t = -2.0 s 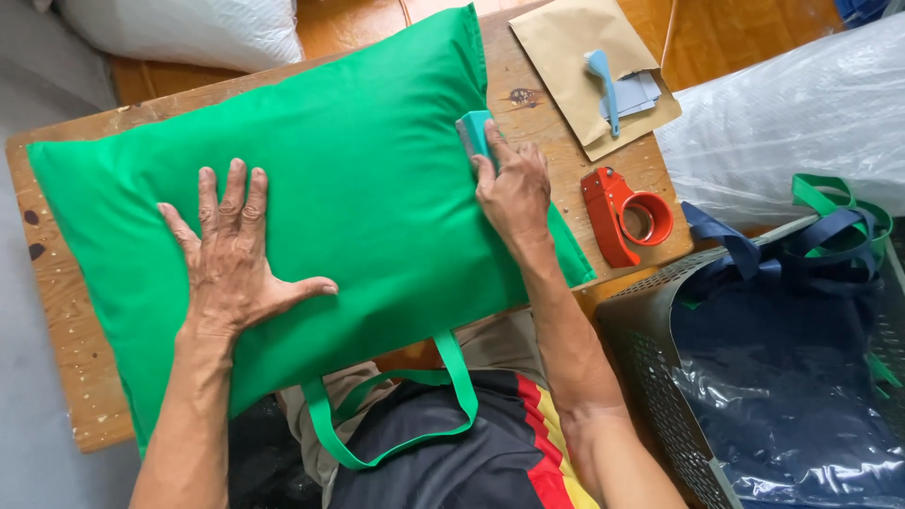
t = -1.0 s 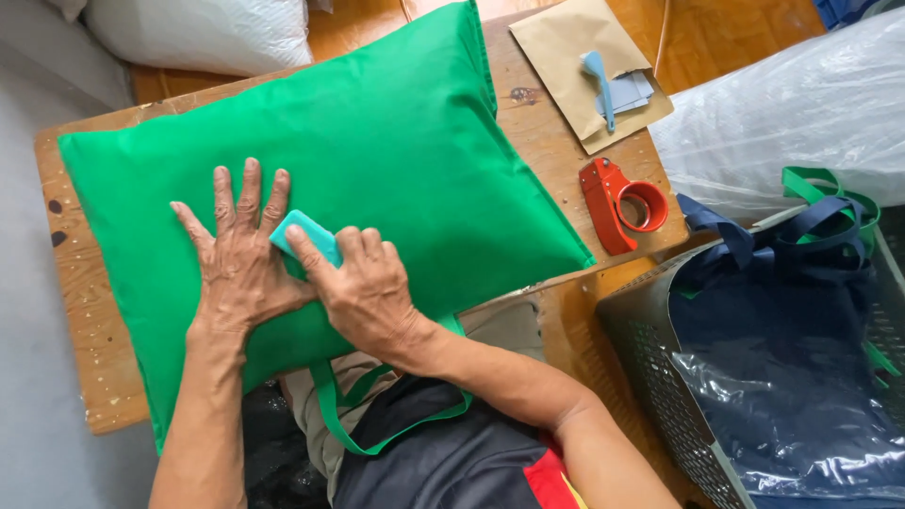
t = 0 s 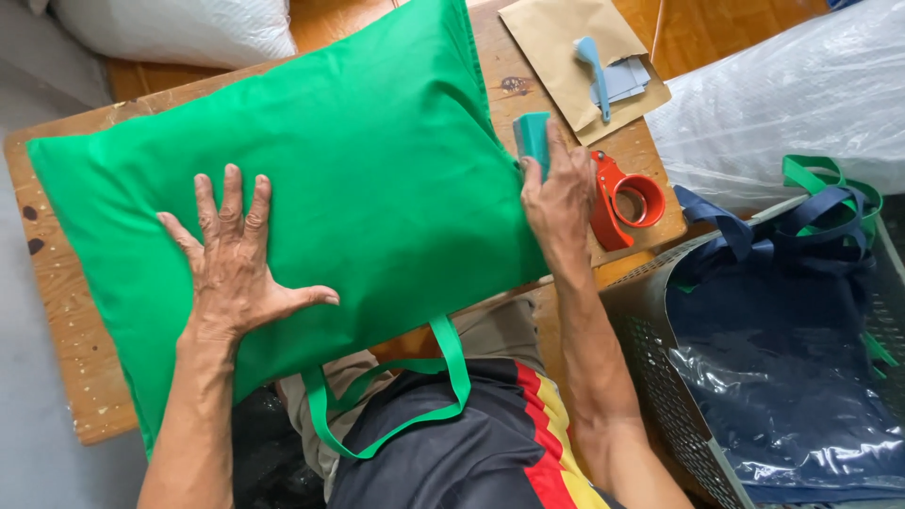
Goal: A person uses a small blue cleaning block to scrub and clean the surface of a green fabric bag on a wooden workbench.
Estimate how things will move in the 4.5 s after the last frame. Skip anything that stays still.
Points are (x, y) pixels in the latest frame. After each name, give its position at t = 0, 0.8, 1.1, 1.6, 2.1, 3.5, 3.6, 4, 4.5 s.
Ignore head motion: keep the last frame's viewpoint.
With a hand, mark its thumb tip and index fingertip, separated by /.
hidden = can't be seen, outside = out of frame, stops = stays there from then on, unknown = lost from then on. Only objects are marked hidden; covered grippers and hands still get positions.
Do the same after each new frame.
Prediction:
small teal scrub brush: (533, 141) (450, 186) (512, 176) (496, 162) (314, 287) (328, 294) (367, 270) (507, 205) (534, 226)
left hand: (337, 305)/(262, 179) (334, 313)/(261, 177) (335, 317)/(265, 180) (336, 318)/(264, 183) (338, 316)/(283, 197) (326, 328)/(282, 203) (327, 333)/(282, 203) (331, 337)/(286, 201) (342, 341)/(290, 223)
right hand: (529, 160)/(559, 117) (446, 213)/(460, 169) (515, 188)/(522, 161) (501, 177)/(507, 149) (331, 312)/(328, 260) (336, 312)/(308, 291) (383, 287)/(352, 262) (499, 222)/(523, 172) (524, 234)/(560, 188)

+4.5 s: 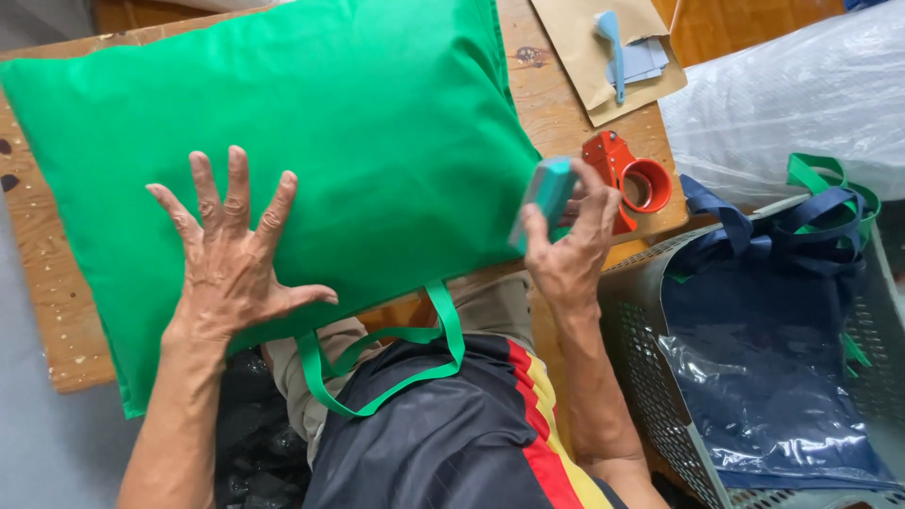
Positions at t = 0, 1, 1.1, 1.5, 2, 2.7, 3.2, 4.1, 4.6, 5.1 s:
small teal scrub brush: (546, 201) (528, 209) (540, 208) (440, 225) (367, 306) (451, 245) (490, 253) (507, 146) (470, 76) (497, 103)
left hand: (339, 305)/(294, 177) (334, 305)/(306, 197) (334, 307)/(306, 198) (338, 314)/(302, 195) (316, 277)/(304, 189) (327, 272)/(306, 189) (334, 274)/(305, 189) (341, 276)/(311, 200) (353, 207)/(307, 107) (353, 219)/(303, 119)
right hand: (533, 209)/(576, 162) (517, 218)/(549, 179) (534, 212)/(567, 175) (458, 251)/(457, 207) (394, 306)/(355, 295) (485, 248)/(446, 233) (508, 269)/(500, 236) (505, 162)/(521, 133) (471, 97)/(483, 48) (506, 126)/(505, 80)

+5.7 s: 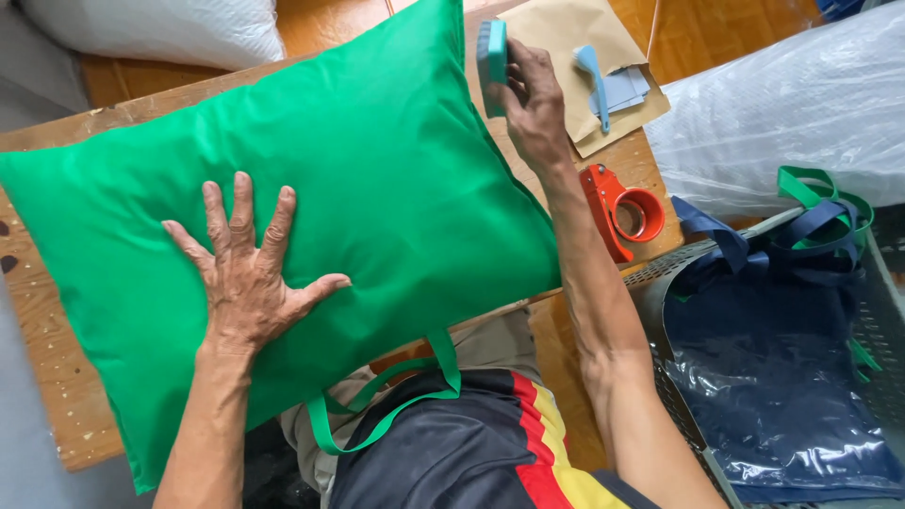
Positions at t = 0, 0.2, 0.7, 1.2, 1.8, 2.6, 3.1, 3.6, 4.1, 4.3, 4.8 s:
small teal scrub brush: (492, 62) (450, 132) outside outside (492, 165) (361, 270) (324, 207) (157, 241) (100, 297) (103, 277) (240, 156)
left hand: (348, 283)/(290, 193) (350, 284)/(293, 192) (353, 284)/(297, 195) (354, 284)/(295, 194) (351, 277)/(290, 186) (357, 302)/(325, 237) (354, 219)/(282, 183) (198, 244)/(94, 240) (104, 301)/(121, 311) (108, 282)/(127, 289) (272, 166)/(194, 140)
right hand: (496, 84)/(507, 34) (463, 152)/(453, 102) (429, 12)/outside (433, 3)/(441, 5) (493, 172)/(500, 170) (358, 298)/(373, 232) (333, 152)/(311, 117) (344, 159)/(319, 125) (376, 145)/(412, 87) (412, 144)/(460, 95) (373, 161)/(356, 117)

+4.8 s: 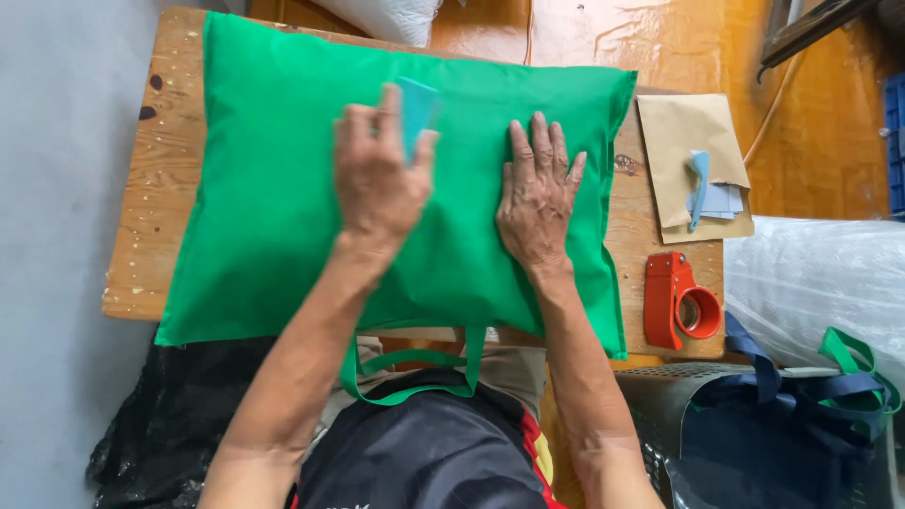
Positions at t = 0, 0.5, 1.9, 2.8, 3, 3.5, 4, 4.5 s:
small teal scrub brush: (414, 115) (254, 99) (213, 84) (391, 56) (218, 50) (302, 4) (287, 28) (452, 49)
left hand: (432, 133)/(389, 86) (271, 107)/(221, 65) (219, 89)/(206, 90) (406, 80)/(374, 31) (228, 63)/(187, 35) (311, 17)/outside (299, 31)/(270, 29) (438, 60)/(432, 50)

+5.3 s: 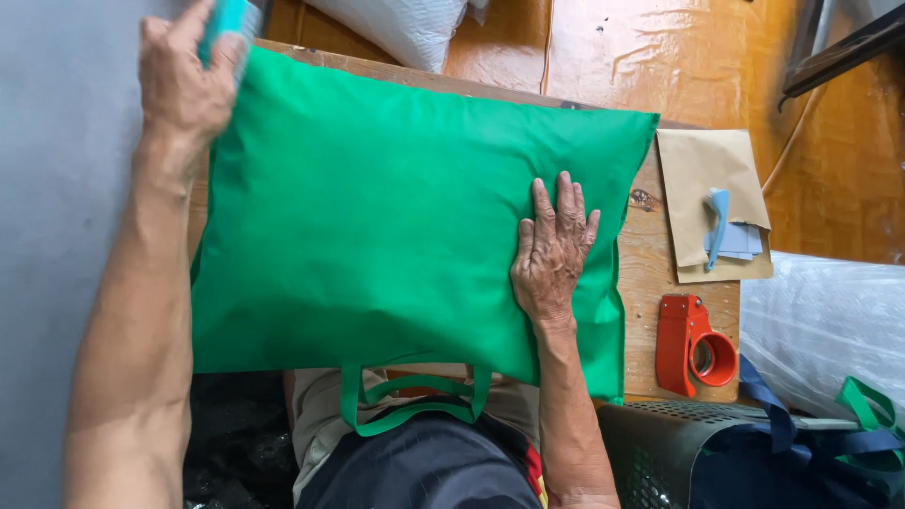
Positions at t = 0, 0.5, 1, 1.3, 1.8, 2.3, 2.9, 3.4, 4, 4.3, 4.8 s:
small teal scrub brush: (229, 28) (257, 63) (238, 95) (240, 118) (243, 141) (177, 190) (304, 230) (226, 222) (353, 243) (467, 272) (205, 231)
left hand: (233, 36)/outside (254, 62)/(245, 51) (234, 100)/(211, 62) (242, 122)/(234, 116) (249, 153)/(213, 118) (196, 197)/(140, 168) (324, 246)/(275, 206) (228, 233)/(221, 211) (372, 263)/(321, 223) (480, 288)/(475, 256) (216, 240)/(182, 218)
right hand: (525, 221)/(537, 182) (524, 216)/(535, 178) (527, 218)/(537, 181) (525, 212)/(535, 176) (525, 217)/(536, 180) (527, 214)/(537, 177) (528, 218)/(538, 179) (539, 212)/(601, 187) (542, 197)/(585, 169) (555, 206)/(593, 169) (544, 209)/(583, 173)

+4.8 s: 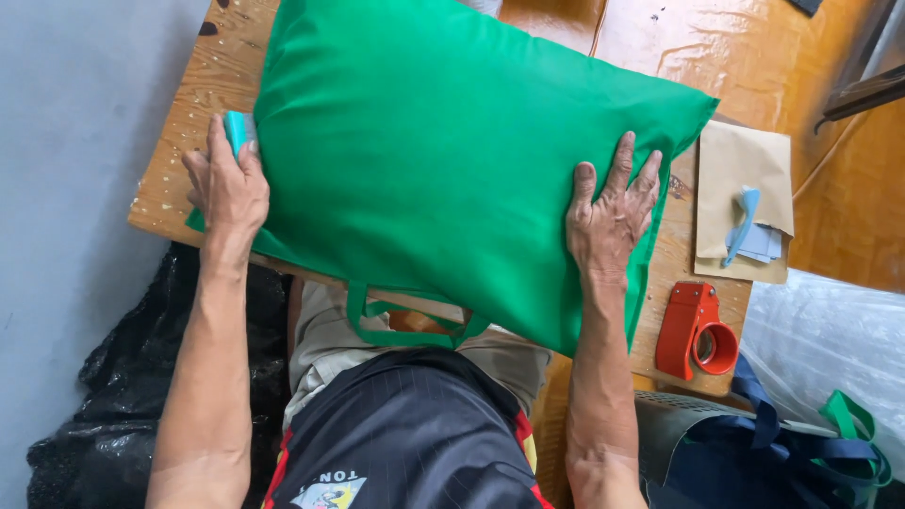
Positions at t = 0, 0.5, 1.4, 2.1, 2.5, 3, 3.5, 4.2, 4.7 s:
small teal scrub brush: (239, 134) (479, 215) (383, 225) (326, 219) (421, 232) (206, 209) (436, 235) (188, 175) (271, 158)
left hand: (248, 146)/(218, 117) (495, 241)/(474, 202) (395, 236)/(380, 217) (345, 223)/(301, 200) (436, 243)/(420, 223) (223, 208)/(171, 196) (446, 256)/(426, 228) (205, 177)/(160, 155) (288, 163)/(238, 125)
right hand: (585, 165)/(631, 136) (549, 123)/(586, 85) (552, 126)/(586, 88) (554, 129)/(589, 91) (556, 127)/(591, 89) (550, 130)/(586, 91) (555, 133)/(591, 94) (545, 139)/(582, 97) (548, 138)/(584, 96)

